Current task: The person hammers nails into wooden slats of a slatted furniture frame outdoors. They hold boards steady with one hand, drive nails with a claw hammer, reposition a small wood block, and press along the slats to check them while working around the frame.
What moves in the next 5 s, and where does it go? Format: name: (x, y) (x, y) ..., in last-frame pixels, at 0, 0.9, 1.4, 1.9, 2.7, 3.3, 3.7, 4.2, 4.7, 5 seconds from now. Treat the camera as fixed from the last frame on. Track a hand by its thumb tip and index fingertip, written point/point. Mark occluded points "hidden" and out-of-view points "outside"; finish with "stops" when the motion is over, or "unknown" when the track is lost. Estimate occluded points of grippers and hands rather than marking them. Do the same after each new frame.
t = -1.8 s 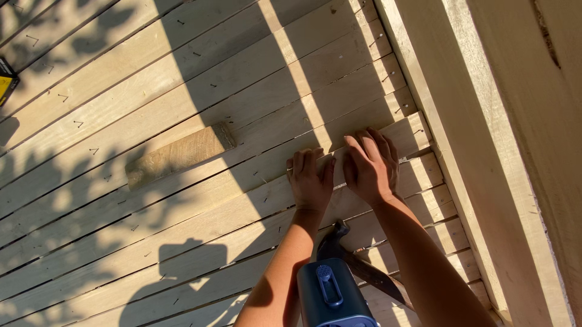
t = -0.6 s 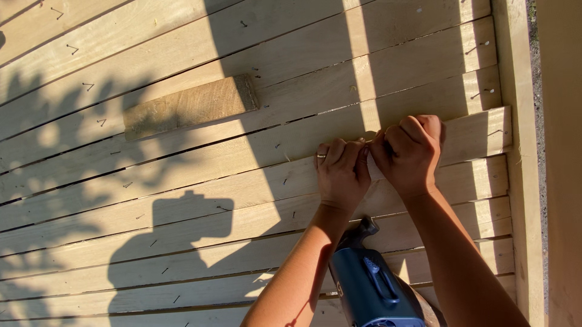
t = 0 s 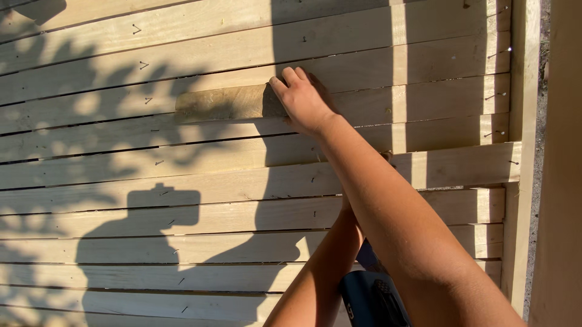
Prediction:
wedge-shaped wood block: (229, 103) (370, 85) (336, 104) (354, 191) (362, 200) (346, 170) (393, 169) (340, 154) (345, 136) (352, 141)
claw hammer with wooden handle: (380, 275) (380, 275) (380, 275) (380, 275) (380, 275) (380, 288) (402, 266) (282, 260) (261, 237) (318, 200)
long pale wooden slat: (268, 183) (187, 200) (186, 198) (188, 211) outside stops
left hand: (392, 171)/(386, 152) (306, 165)/(305, 166) (305, 169)/(306, 166) (324, 180)/(323, 178) (330, 181)/(297, 139) (369, 179)/(353, 164) (388, 183)/(354, 177) (349, 182)/(339, 167) (355, 171)/(345, 158) (360, 178)/(352, 164)
right hand: (281, 120)/(262, 69) outside/(420, 19) (334, 62)/(354, 65) (353, 192)/(389, 184) (344, 189)/(379, 189) (363, 289)/(399, 266) (393, 284)/(407, 285) (283, 280)/(304, 272) (253, 251)/(274, 248) (308, 217)/(326, 221)

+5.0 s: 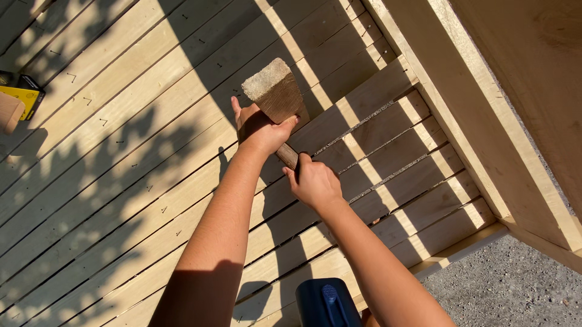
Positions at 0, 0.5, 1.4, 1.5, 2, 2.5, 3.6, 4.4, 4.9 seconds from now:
wedge-shaped wood block: (276, 94) (275, 80) (284, 87) (285, 83) (310, 119) (339, 92) (324, 97) (332, 83) (331, 84)
claw hammer with wooden handle: (286, 154) (282, 162) (370, 201) (363, 203) (356, 184) (356, 184) (316, 172) (331, 179) (325, 189)
long pale wooden slat: (209, 186) (209, 186) (209, 186) (209, 186) (259, 155) (270, 148) (263, 147) stops
left hand: (298, 117)/(291, 113) (293, 109)/(284, 107) (305, 108)/(296, 97) (307, 107)/(300, 96) (318, 120)/(311, 118) (328, 111)/(324, 107) (325, 118)/(319, 108) (334, 107)/(313, 112) (334, 106)/(313, 107)
right hand: (285, 170)/(302, 168) (282, 181)/(301, 176) (367, 214)/(378, 199) (362, 212)/(368, 190) (345, 83)/(352, 44) (334, 79)/(351, 38) (316, 189)/(332, 176) (331, 196)/(344, 194) (334, 201)/(345, 187)

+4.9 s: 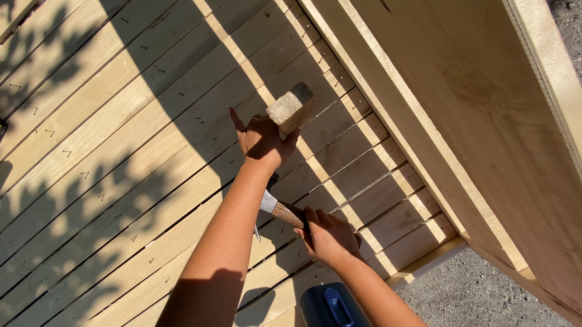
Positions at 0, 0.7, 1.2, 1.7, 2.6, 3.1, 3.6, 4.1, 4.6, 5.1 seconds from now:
wedge-shaped wood block: (290, 110) (298, 102) (301, 100) (309, 97) (262, 160) (282, 137) (282, 162) (264, 177) outside outside
claw hammer with wooden handle: (287, 214) (340, 208) (395, 140) (401, 135) (384, 157) (368, 121) (364, 137) (347, 190) outside outside
left hand: (294, 132)/(275, 132) (303, 126)/(283, 132) (303, 123)/(284, 132) (305, 123)/(292, 125) (285, 164)/(278, 153) (293, 152)/(286, 141) (284, 165)/(282, 161) (288, 185)/(279, 174) outside outside
right hand: (297, 226)/(308, 211) (330, 221)/(342, 217) (373, 159)/(376, 157) (383, 161)/(383, 150) (380, 167)/(374, 170) (366, 138)/(364, 143) (361, 137)/(357, 157) (335, 178)/(337, 199) outside outside

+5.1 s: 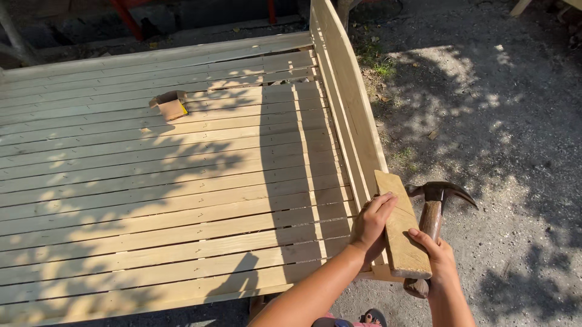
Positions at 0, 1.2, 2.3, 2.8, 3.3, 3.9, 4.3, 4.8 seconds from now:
wedge-shaped wood block: (402, 227) (413, 137) (349, 18) outside (290, 6) (268, 26) (263, 32) (239, 29)
claw hammer with wooden handle: (430, 225) (440, 119) outside outside outside outside outside outside
left hand: (387, 210)/(396, 198) (413, 119)/(410, 122) outside outside outside outside/(269, 13) (256, 2)/(254, 12) outside/(236, 2)
right hand: (414, 232)/(409, 234) (433, 129)/(429, 134) outside/(357, 6) outside outside outside/(284, 1) outside outside

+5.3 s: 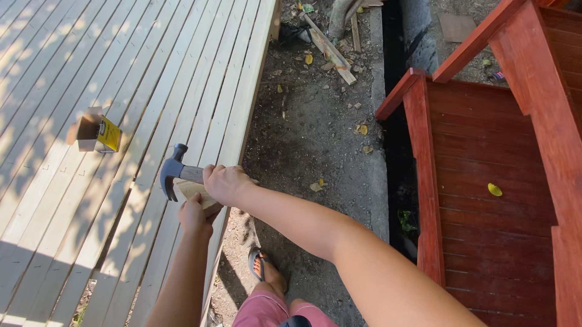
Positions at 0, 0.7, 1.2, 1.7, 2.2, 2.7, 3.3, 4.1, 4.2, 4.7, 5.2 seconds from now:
wedge-shaped wood block: (195, 195) (218, 154) (168, 139) stops
claw hammer with wooden handle: (193, 174) (220, 121) (216, 106) (195, 130) (166, 177) (172, 214) (181, 233) (182, 215) (175, 212) (140, 241) (130, 263)
left hand: (198, 192)/(201, 192) (214, 132)/(214, 136) (190, 143)/(189, 158) (165, 138)/(174, 151) (143, 159)/(159, 164) (140, 197)/(153, 196) (150, 221)/(162, 218) (163, 202)/(172, 202) (156, 215)/(159, 212) (107, 238)/(127, 229) (114, 252)/(124, 252)
right hand: (214, 184)/(213, 164) (237, 128)/(232, 115) (221, 114)/(228, 108) (188, 138)/(201, 139) (168, 185)/(173, 189) (174, 221)/(178, 221) (184, 246)/(190, 247) (187, 231)/(197, 229) (182, 230)/(190, 230) (154, 251)/(164, 250) (144, 272)/(153, 270)

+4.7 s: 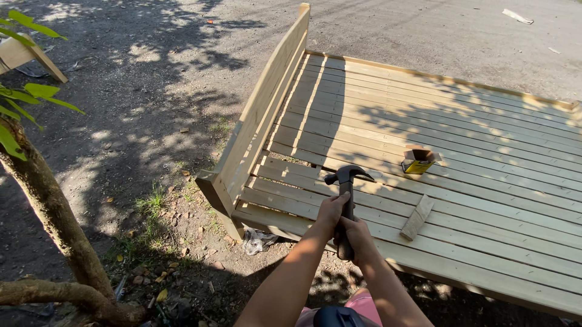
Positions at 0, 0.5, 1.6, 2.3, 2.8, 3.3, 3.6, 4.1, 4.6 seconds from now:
claw hammer with wooden handle: (346, 207) (328, 202) (335, 185) (331, 192) stops
long pale wooden slat: (427, 247) (427, 247) (427, 247) (317, 221) (316, 222) (318, 221) (312, 216) stops
left hand: (349, 189)/(353, 199) (337, 192)/(335, 198) (274, 223)/(272, 222) (274, 195)/(273, 182) (276, 201)/(279, 188) (274, 205)/(278, 193) stops
right hand: (337, 216)/(337, 222) (322, 210)/(321, 215) (331, 194)/(338, 186) (271, 196)/(278, 183) (274, 203)/(282, 189) stops

